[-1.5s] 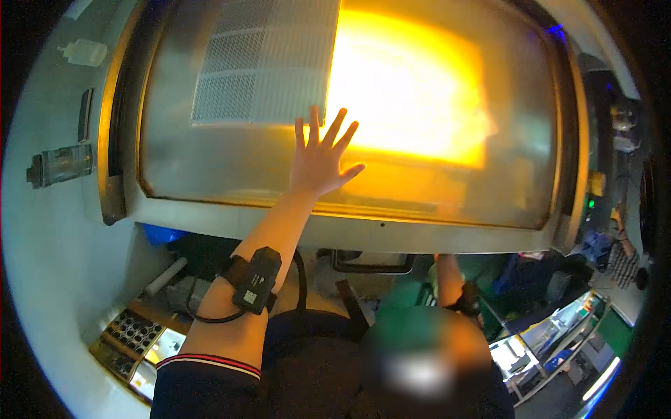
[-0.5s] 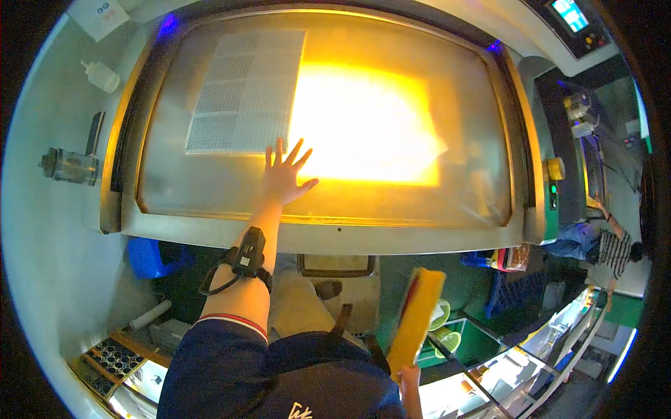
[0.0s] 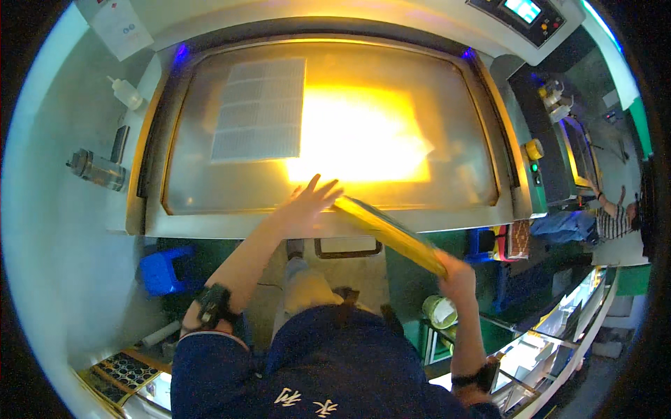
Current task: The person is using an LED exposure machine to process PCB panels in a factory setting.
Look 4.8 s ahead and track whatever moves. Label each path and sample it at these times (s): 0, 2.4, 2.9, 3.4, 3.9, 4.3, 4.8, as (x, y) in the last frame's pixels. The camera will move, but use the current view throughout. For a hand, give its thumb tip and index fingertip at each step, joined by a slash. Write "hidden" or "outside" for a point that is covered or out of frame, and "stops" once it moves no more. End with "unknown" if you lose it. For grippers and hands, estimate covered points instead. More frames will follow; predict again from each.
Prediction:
yellow squeegee with dark blade: (390, 235) hidden (260, 188) (292, 55) (276, 123) (273, 205) (385, 198)
left hand: (323, 231)/(333, 189) (222, 88)/(229, 73) (210, 203)/(230, 181) (250, 61)/(262, 49) (236, 137)/(244, 121) (238, 207)/(246, 195) (338, 214)/(344, 196)
right hand: (441, 273)/(436, 255) (291, 75)/(278, 62) (310, 194)/(297, 180) (327, 57)/(310, 45) (320, 133)/(310, 119) (318, 222)/(304, 201) (500, 178)/(512, 169)

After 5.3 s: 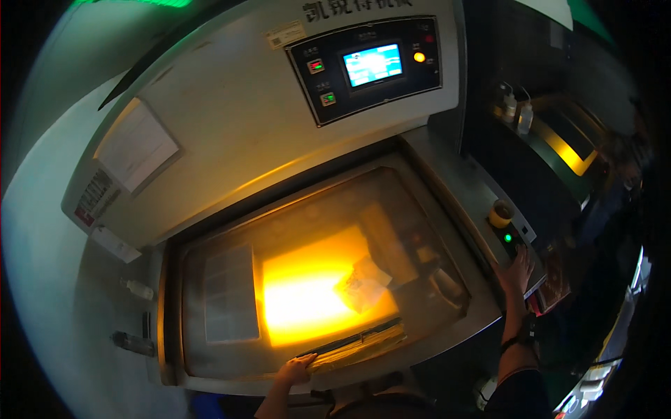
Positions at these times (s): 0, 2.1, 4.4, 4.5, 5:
yellow squeegee with dark blade: (354, 345) (273, 364) hidden hidden hidden
green PCB panel: hidden hidden (231, 288) (231, 288) (221, 314)
clear exposure frame lid with black handle: hidden hidden (198, 308) (189, 304) (173, 276)
left hand: (308, 374)/(315, 354) (256, 381)/(255, 362) (219, 336)/(208, 326) (224, 330)/(211, 321) (207, 326)/(200, 318)
right hand: (498, 266)/(522, 245) (300, 370)/(286, 356) (207, 387)/(223, 392) (173, 374)/(186, 377) (112, 335)/(119, 329)

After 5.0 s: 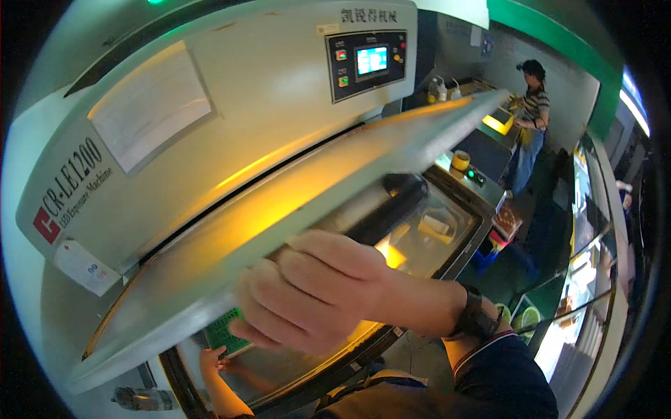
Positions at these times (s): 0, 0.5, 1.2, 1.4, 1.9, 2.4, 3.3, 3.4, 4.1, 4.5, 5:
green PCB panel: (229, 331) (279, 286) outside outside outside outside hidden hidden hidden hidden hidden
green PCB panel: hidden hidden hidden hidden hidden (461, 402) (235, 308) (235, 303) (239, 296) stops
clear exposure frame lid with black handle: (267, 220) hidden hidden hidden hidden hidden hidden hidden (295, 336) (304, 289) (296, 275)
left hand: (220, 350)/(206, 345) (243, 348)/(235, 336) outside outside unknown
right hand: (240, 315)/(260, 288) (366, 321)/(382, 294) outside outside outside outside (351, 354)/(355, 325) (322, 311)/(332, 260) (361, 375)/(378, 355) (375, 381)/(383, 368) (377, 383)/(385, 370)

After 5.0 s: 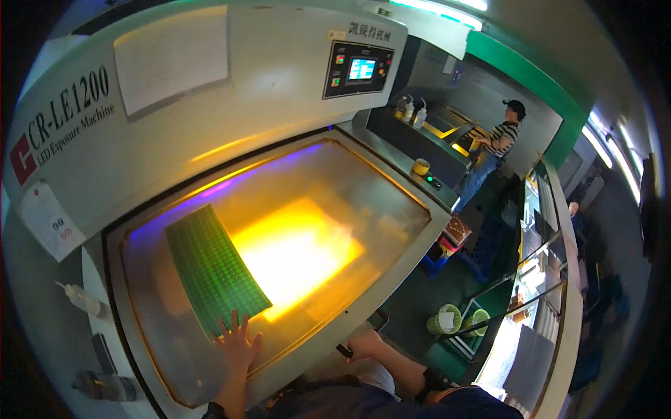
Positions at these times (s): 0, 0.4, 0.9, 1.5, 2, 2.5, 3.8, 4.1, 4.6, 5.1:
yellow squeegee with dark blade: hidden hidden hidden hidden (392, 325) (404, 344) (193, 210) (195, 223) (286, 354) (246, 299)
left hand: (261, 337)/(244, 318) (266, 335)/(245, 318) (302, 320)/(253, 304) unknown
right hand: (351, 364)/(357, 352) (351, 357)/(347, 351) (374, 360)/(358, 358) (370, 310)/(367, 301) (408, 326)/(398, 320) (446, 318)/(433, 317) (225, 197)/(212, 191) (233, 211)/(222, 205) (322, 325)/(306, 316) (286, 279)/(271, 275)

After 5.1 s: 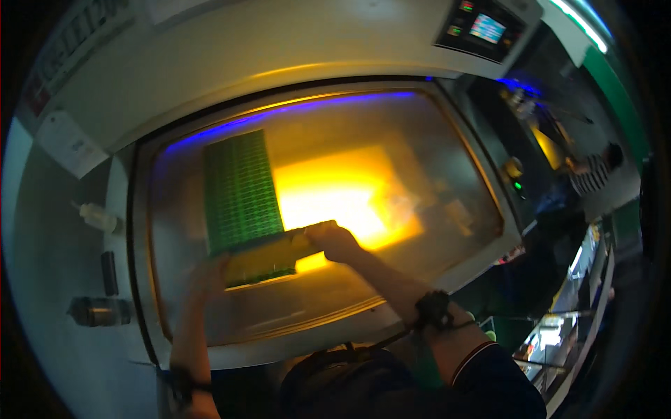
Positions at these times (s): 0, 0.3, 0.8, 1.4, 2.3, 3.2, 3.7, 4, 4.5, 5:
yellow squeegee with dark blade: (275, 252) (257, 164) (258, 138) (300, 318) (380, 297) (389, 303) (298, 314) (246, 233) (290, 206) (316, 289)
left hand: (226, 279)/(231, 258) (209, 192)/(218, 172) (216, 161)/(225, 144) (241, 343)/(250, 320) (329, 339)/(332, 307) (338, 344)/(343, 310) (242, 344)/(250, 313) (203, 268)/(202, 240) (235, 230)/(244, 209) (264, 324)/(266, 295)
right hand: (327, 245)/(312, 234) (304, 164)/(290, 151) (302, 139)/(289, 127) (344, 314)/(327, 302) (477, 233)/(472, 218) (504, 202)/(521, 201) (446, 268)/(453, 252) (418, 330)/(429, 316) (393, 328)/(417, 304) (338, 289)/(322, 272)

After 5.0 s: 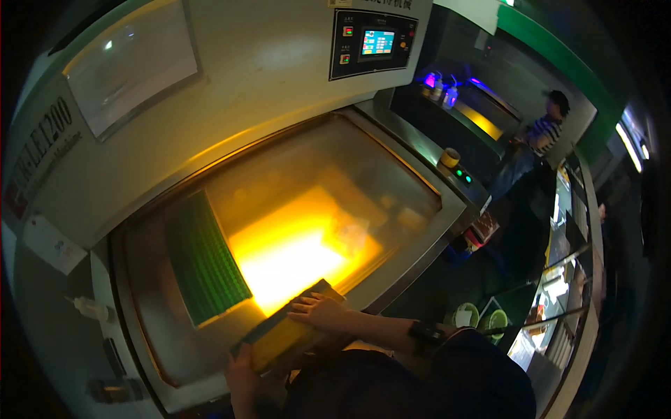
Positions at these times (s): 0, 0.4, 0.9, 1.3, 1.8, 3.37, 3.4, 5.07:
yellow squeegee with dark blade: (288, 331) (326, 335) (346, 306) (339, 310) hidden hidden hidden hidden
clear exposure frame lid with black handle: hidden hidden hidden (243, 244) (245, 276) (326, 188) (331, 188) (286, 259)
left hand: (256, 374)/(248, 347) (325, 382)/(309, 368) (357, 398)/(350, 392) outside/(283, 418) outside (198, 347)/(179, 334) (198, 347)/(180, 333) outside
right hand: (310, 326)/(290, 315) (345, 325)/(326, 322) (376, 290)/(362, 284) (320, 288)/(305, 274) (355, 344)/(357, 326) (272, 249)/(290, 249) (274, 247)/(291, 247) outside

